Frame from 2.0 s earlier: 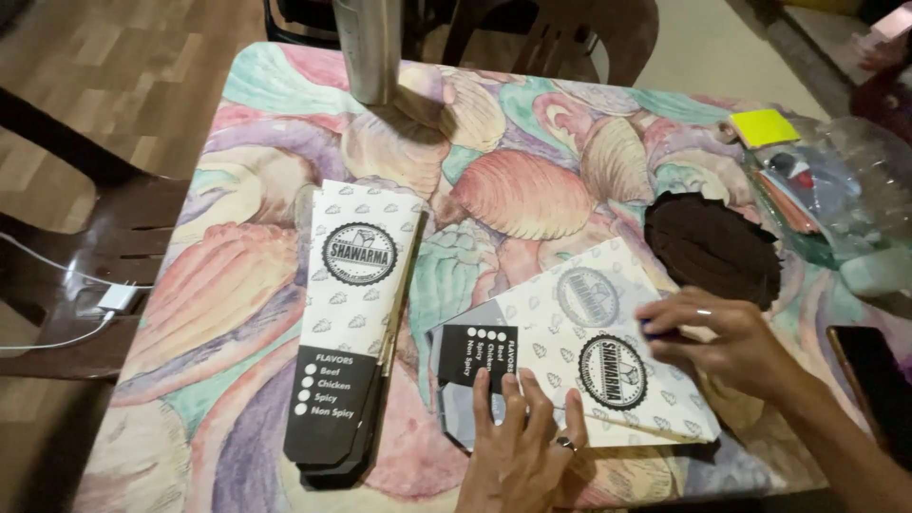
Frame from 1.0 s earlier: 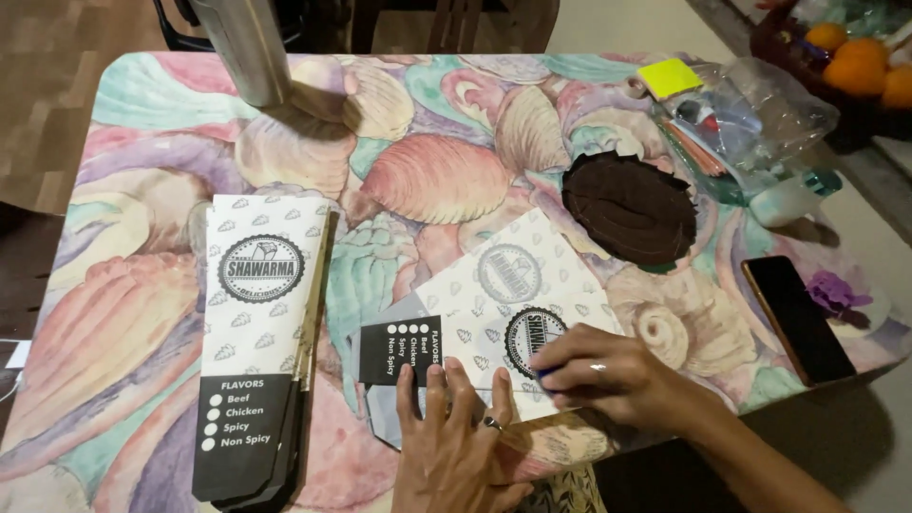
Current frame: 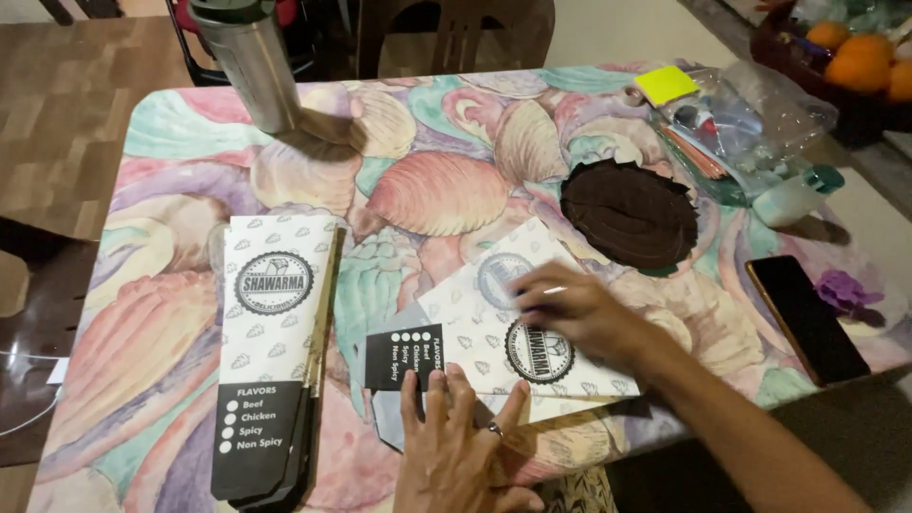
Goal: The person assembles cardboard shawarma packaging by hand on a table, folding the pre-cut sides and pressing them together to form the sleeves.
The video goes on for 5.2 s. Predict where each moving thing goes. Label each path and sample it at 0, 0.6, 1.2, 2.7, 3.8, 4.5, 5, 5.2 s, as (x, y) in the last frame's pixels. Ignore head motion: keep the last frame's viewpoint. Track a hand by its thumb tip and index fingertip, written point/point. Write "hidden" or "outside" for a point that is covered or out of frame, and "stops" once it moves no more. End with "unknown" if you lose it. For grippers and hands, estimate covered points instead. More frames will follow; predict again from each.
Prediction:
folded shawarma cardboard sleeve: (499, 351) (504, 354) (263, 343) (273, 352) stops
shawarma cardboard sleeve blank: (480, 296) (480, 296) (480, 296) (530, 354) (512, 342) stops
left hand: (552, 505)/(522, 385) (454, 411)/(499, 374) (251, 359)/(237, 362) outside/(569, 420) (473, 431)/(469, 402) (471, 435)/(464, 403) (472, 433)/(466, 417) (448, 429)/(446, 423)
right hand: (528, 323)/(516, 313) (657, 330)/(662, 293) (595, 403)/(583, 372) (517, 492)/(508, 464) (577, 418)/(568, 395) (571, 411)/(564, 395) (512, 412)/(511, 403) (507, 411)/(511, 411)

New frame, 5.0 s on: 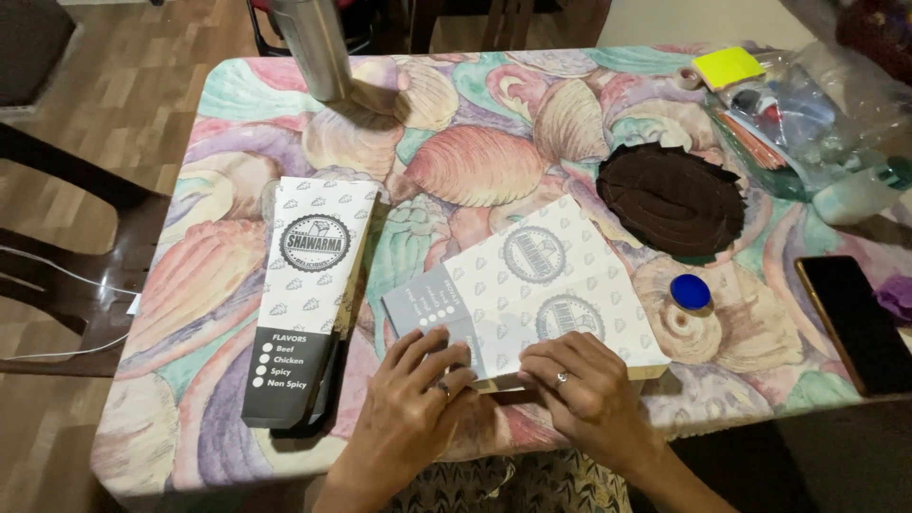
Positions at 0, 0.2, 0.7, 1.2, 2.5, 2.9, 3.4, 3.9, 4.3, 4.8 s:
left hand: (477, 388)/(473, 372) (456, 383)/(454, 374) (434, 382)/(419, 384) (425, 374)/(413, 382) (463, 413)/(464, 383) (503, 413)/(499, 374) (545, 470)/(526, 365) (554, 453)/(536, 367) (549, 455)/(534, 367) (547, 452)/(528, 368)
right hand: (519, 375)/(519, 366) (514, 373)/(518, 372) (497, 397)/(496, 371) (495, 378)/(494, 369) (543, 373)/(551, 369) (543, 369)/(547, 369) (583, 367)/(595, 367) (580, 371)/(588, 367) (617, 367)/(624, 365) (628, 369)/(634, 364)

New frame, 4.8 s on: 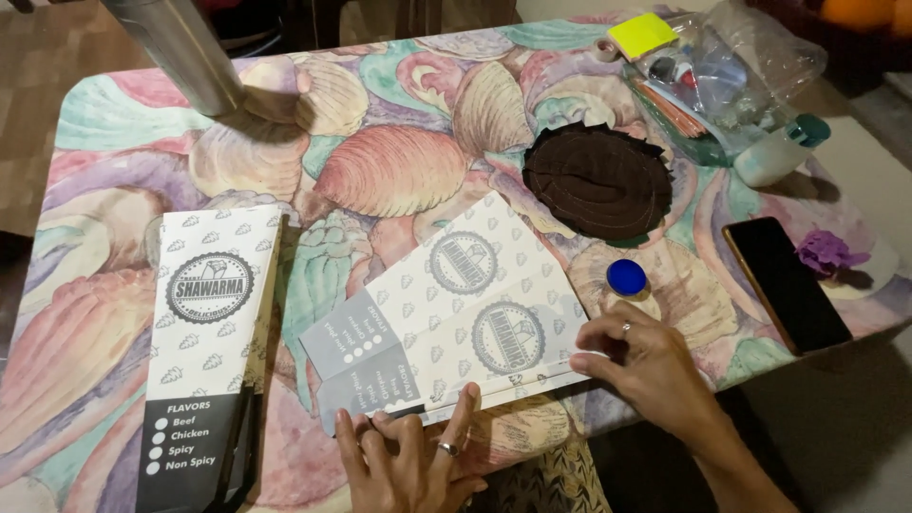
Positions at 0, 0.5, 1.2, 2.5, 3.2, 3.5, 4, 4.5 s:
shawarma cardboard sleeve blank: (453, 316) (453, 316) (448, 318) (439, 321) (429, 319) (430, 323) (443, 324) (439, 329)
blue round cap: (626, 278) (613, 284) (537, 372) (565, 375) (413, 409) (398, 414) (400, 414) (350, 433)
left hand: (502, 468)/(470, 386) (503, 459)/(469, 383) (485, 440)/(467, 382) (443, 432)/(459, 383) (450, 487)/(402, 411) (464, 475)/(410, 400) (445, 431)/(404, 404) (401, 437)/(349, 425)
right hand: (576, 364)/(582, 357) (604, 305)/(615, 287) (542, 406)/(526, 379) (568, 398)/(559, 376) (424, 442)/(406, 390) (422, 422)/(390, 383) (470, 427)/(452, 402) (469, 421)/(453, 409)

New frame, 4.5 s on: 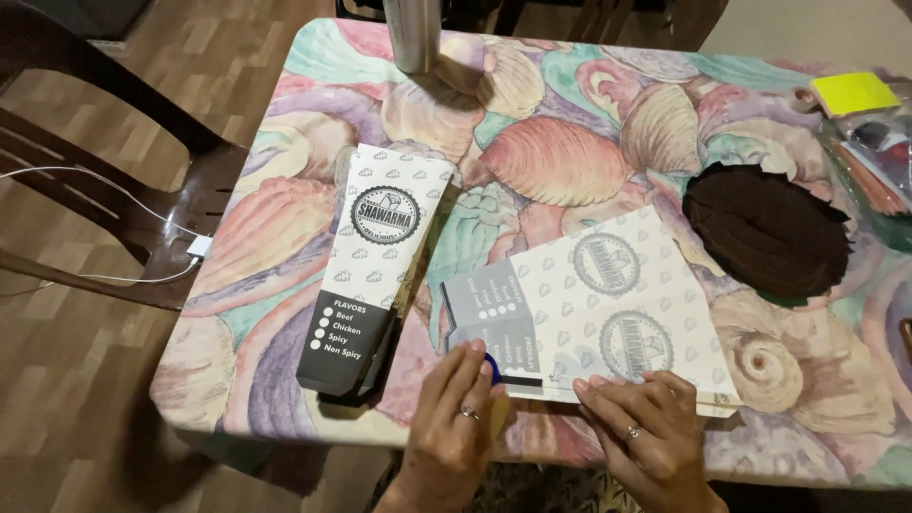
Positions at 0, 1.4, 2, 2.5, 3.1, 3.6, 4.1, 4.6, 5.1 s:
shawarma cardboard sleeve blank: (583, 311) (592, 315) (592, 315) (595, 316) (595, 303) (593, 308) (584, 312) (589, 324) (590, 327)
blue round cap: (486, 370) hidden (421, 354) stops
left hand: (514, 395)/(489, 363) (450, 379)/(452, 354) (473, 401)/(488, 383) (560, 428)/(545, 405) (557, 404)/(538, 371) (571, 401)/(544, 358) (570, 398)/(542, 355) (562, 393)/(540, 367) (496, 360)/(508, 343)
right hand: (585, 404)/(579, 386) (586, 409)/(586, 390) (585, 394)/(587, 382) (584, 399)/(587, 382) (555, 392)/(571, 367) (575, 246)/(573, 237) (578, 251)/(585, 237) (576, 372)/(573, 359) (579, 379)/(570, 360)

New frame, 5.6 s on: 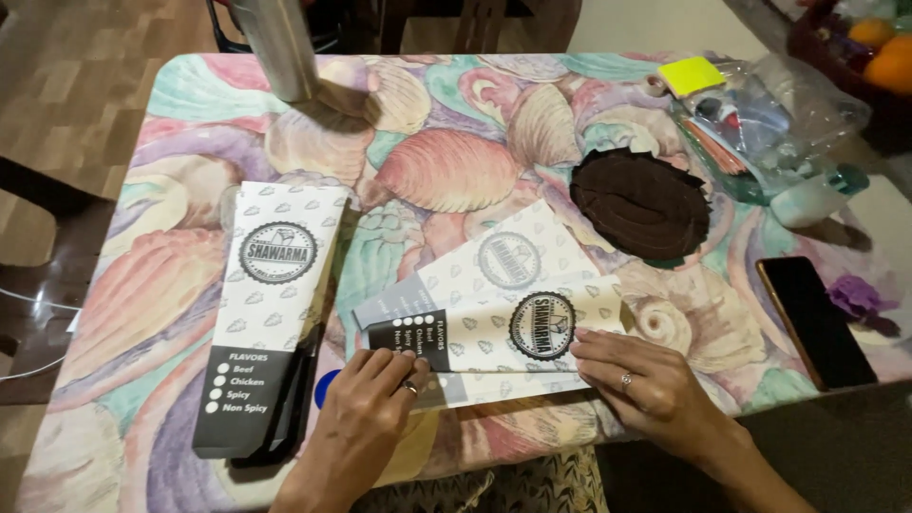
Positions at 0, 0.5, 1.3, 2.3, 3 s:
left hand: (417, 384)/(418, 370) (410, 405)/(419, 364) (439, 396)/(430, 387) (454, 390)/(481, 351) (540, 451)/(511, 354)
right hand: (587, 385)/(578, 369) (595, 383)/(589, 368) (602, 386)/(596, 369) (573, 387)/(552, 365) (576, 380)/(551, 364)

